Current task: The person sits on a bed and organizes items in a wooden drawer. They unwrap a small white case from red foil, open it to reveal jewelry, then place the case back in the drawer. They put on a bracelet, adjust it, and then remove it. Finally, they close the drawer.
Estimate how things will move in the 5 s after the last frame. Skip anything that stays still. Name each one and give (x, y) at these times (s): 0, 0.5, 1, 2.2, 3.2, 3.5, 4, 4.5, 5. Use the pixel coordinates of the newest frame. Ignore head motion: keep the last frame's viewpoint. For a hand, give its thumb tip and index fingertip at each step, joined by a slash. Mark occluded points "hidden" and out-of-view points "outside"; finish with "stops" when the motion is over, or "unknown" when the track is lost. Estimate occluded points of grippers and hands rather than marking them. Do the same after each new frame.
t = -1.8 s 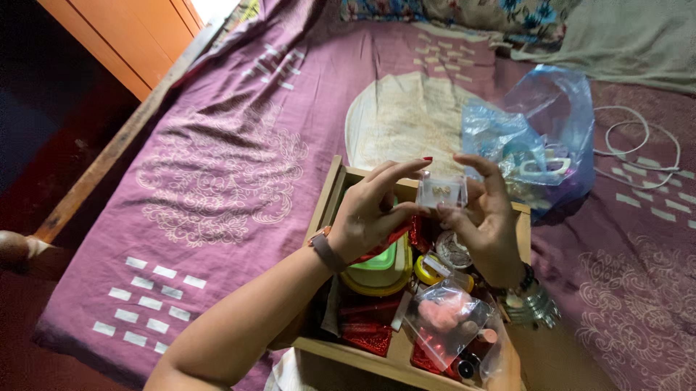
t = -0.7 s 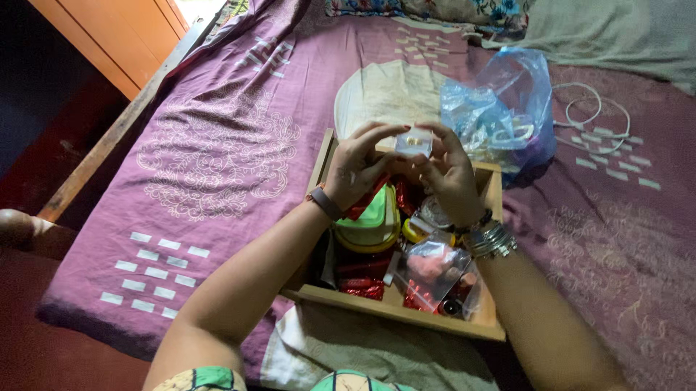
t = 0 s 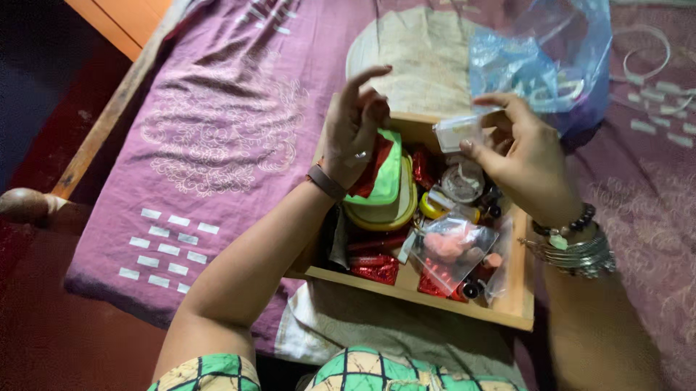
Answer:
small clear earring box: (459, 134) (467, 207) hidden hidden (427, 184) stops
red foil wrapper: (371, 168) (389, 159) (380, 171) (413, 87) (498, 124) (496, 128) (468, 171) (424, 238) (424, 238)
red foil wrapper: (422, 168) (422, 168) (422, 168) (422, 168) (422, 168) (422, 168) (422, 168) (422, 168) (428, 135)
left hand: (380, 100)/(385, 66) (392, 77)/(402, 60) (376, 85)/(386, 62) (349, 120)/(322, 77) (301, 137)/(298, 114) (319, 133)/(317, 113) (423, 82)/(428, 59) (431, 80)/(439, 54) (410, 94)/(418, 75)
right hand: (473, 140)/(484, 102) (456, 217)/(465, 190) (412, 192)/(422, 165) (455, 86)/(449, 74) (505, 139)/(539, 97) (490, 160)/(503, 123) (558, 174)/(545, 155) (443, 160)/(443, 132) (432, 146)/(424, 132)

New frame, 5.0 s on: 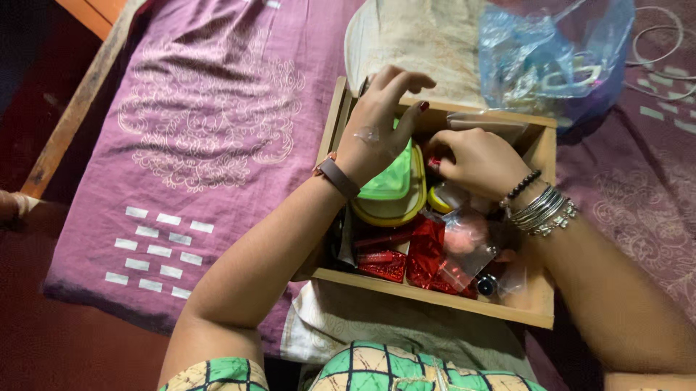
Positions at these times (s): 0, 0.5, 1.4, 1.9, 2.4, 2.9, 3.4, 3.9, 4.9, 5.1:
red foil wrapper: (435, 163) (435, 158) (433, 141) (442, 153) (452, 161) (449, 168) (442, 174) (445, 183) (452, 196) (450, 197)
left hand: (420, 107)/(430, 87) (411, 112)/(420, 90) (414, 134)/(429, 119) (423, 160)/(428, 125) (418, 167)/(424, 126) (417, 168)/(417, 128) (413, 175)/(416, 135) (417, 177)/(415, 138) (411, 187)/(411, 138) (410, 184)/(408, 137)
right hand: (440, 161)/(433, 146) (435, 158)/(432, 138) (475, 130)/(480, 123) (458, 140)/(461, 130) (451, 146)/(453, 134) (447, 150)/(450, 136) (449, 137)/(455, 138) (438, 160)/(446, 149) (428, 158)/(439, 152) (430, 156)/(442, 154)

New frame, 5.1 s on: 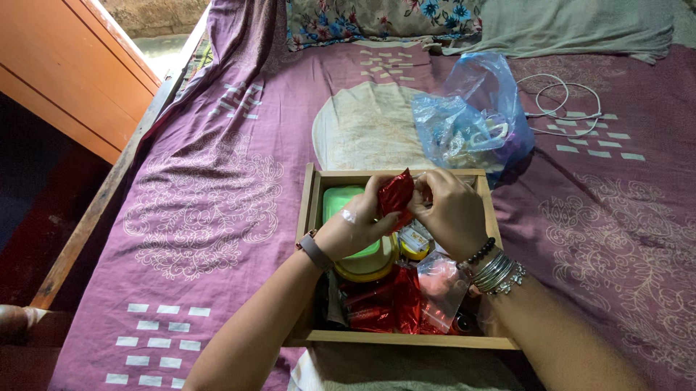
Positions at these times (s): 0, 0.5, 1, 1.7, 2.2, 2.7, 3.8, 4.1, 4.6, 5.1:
red foil wrapper: (396, 195) (393, 187) (392, 181) (393, 175) (402, 170) (402, 170) (397, 170) (395, 180) stops
left hand: (397, 217)/(391, 177) (377, 196)/(376, 169) (373, 190)/(385, 161) (376, 167)/(408, 174) (381, 158)/(413, 162) (393, 183)/(411, 175) (377, 170)/(398, 154) (398, 181)/(394, 151) (390, 168)/(387, 146) (393, 173)/(389, 150)
right hand: (411, 191)/(422, 189) (430, 182)/(429, 182) (462, 169)/(457, 168) (411, 199)/(409, 178) (413, 201)/(416, 179) (412, 197)/(411, 173) (421, 187)/(423, 173) (425, 191)/(418, 179) (421, 187)/(417, 176) (418, 195)/(412, 184)

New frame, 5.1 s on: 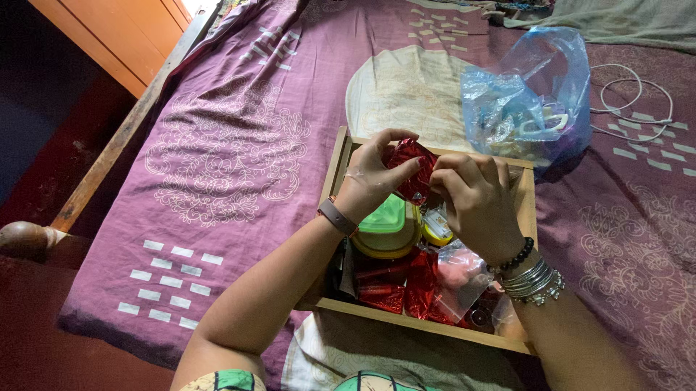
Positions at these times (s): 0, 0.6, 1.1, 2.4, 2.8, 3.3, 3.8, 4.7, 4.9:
red foil wrapper: (413, 171) (413, 161) (415, 161) (404, 166) (410, 160) (411, 162) (406, 157) stops
white jewelry case with clear lid: hidden (431, 166) (440, 155) (424, 158) (428, 154) (433, 157) (425, 151) stops
left hand: (416, 163)/(413, 137) (400, 146)/(408, 131) (409, 148)/(404, 137) (412, 162)/(407, 149) (415, 157)/(408, 146) (417, 154)/(411, 141) (408, 149)/(407, 143) (414, 151)/(407, 147) (414, 145)/(404, 143)
right hand: (441, 189)/(437, 178) (460, 183)/(462, 171) (449, 186)/(447, 170) (431, 193)/(434, 176) (447, 178)/(449, 162) (439, 193)/(445, 181) (451, 179)/(455, 171) (431, 192)/(439, 177) (428, 191)/(436, 177)

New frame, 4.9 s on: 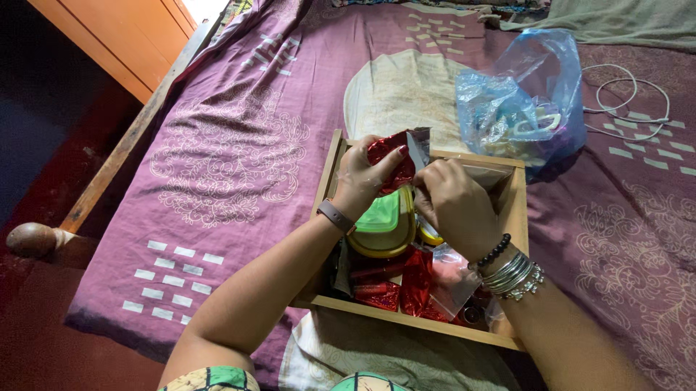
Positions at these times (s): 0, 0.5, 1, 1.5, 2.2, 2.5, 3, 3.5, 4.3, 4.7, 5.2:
red foil wrapper: (395, 160) (396, 157) (386, 152) (371, 139) (368, 160) (356, 158) (361, 161) (384, 161) (419, 174) (413, 170) (410, 195)
white jewelry case with clear lid: (415, 152) (417, 151) (407, 148) (482, 148) (478, 148) (480, 152) (477, 150) (476, 150) (449, 212) stops
left hand: (402, 151)/(394, 150) (400, 145)/(400, 144) (379, 136)/(391, 135) (369, 134)/(374, 120) (365, 144)/(383, 123) (349, 142)/(377, 122) (354, 150)/(382, 125) (380, 176)/(392, 123) (423, 198)/(420, 133) (424, 200)/(418, 139) (430, 190)/(426, 138)
right hand: (418, 194)/(424, 179) (432, 191)/(438, 184) (476, 173)/(457, 158) (504, 144)/(491, 151) (505, 147)/(492, 153) (508, 148)/(495, 153) (506, 147)/(493, 150) (504, 149)/(491, 153) (448, 176)/(440, 173) (438, 181)/(432, 177) (452, 184)/(456, 182)

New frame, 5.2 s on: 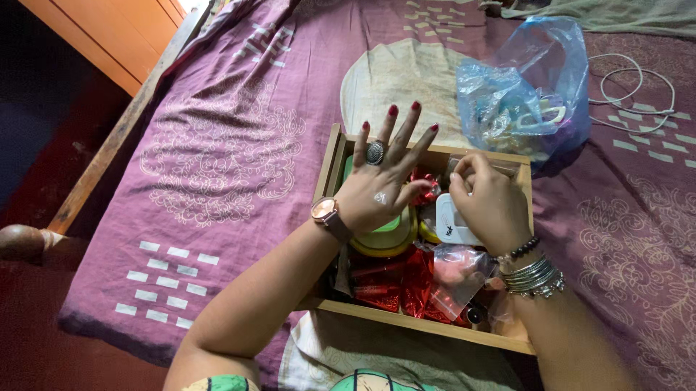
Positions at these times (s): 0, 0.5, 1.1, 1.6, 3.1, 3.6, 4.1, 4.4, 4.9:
white jewelry case with clear lid: (457, 220) (457, 220) (456, 205) (423, 189) (397, 190) (427, 211) (419, 182) (425, 174) (409, 179)
bunch of gold rings: hidden hidden hidden hidden (414, 158) (449, 188) (443, 171) (455, 164) (467, 187)
left hand: (431, 185)/(430, 128) (440, 232)/(448, 159) (441, 229)/(456, 173) (425, 186)/(414, 135) (404, 213)/(409, 133) (418, 238)/(436, 142) (423, 215)/(445, 141) (436, 210)/(459, 135) (424, 217)/(448, 143)
right hand: (455, 178)/(459, 175) (474, 156)/(467, 159) (477, 159)/(467, 163) (446, 181)/(433, 163) (422, 208)/(425, 190) (532, 135)/(519, 128) (474, 153)/(491, 146) (464, 188)/(470, 178) (515, 120)/(502, 120)

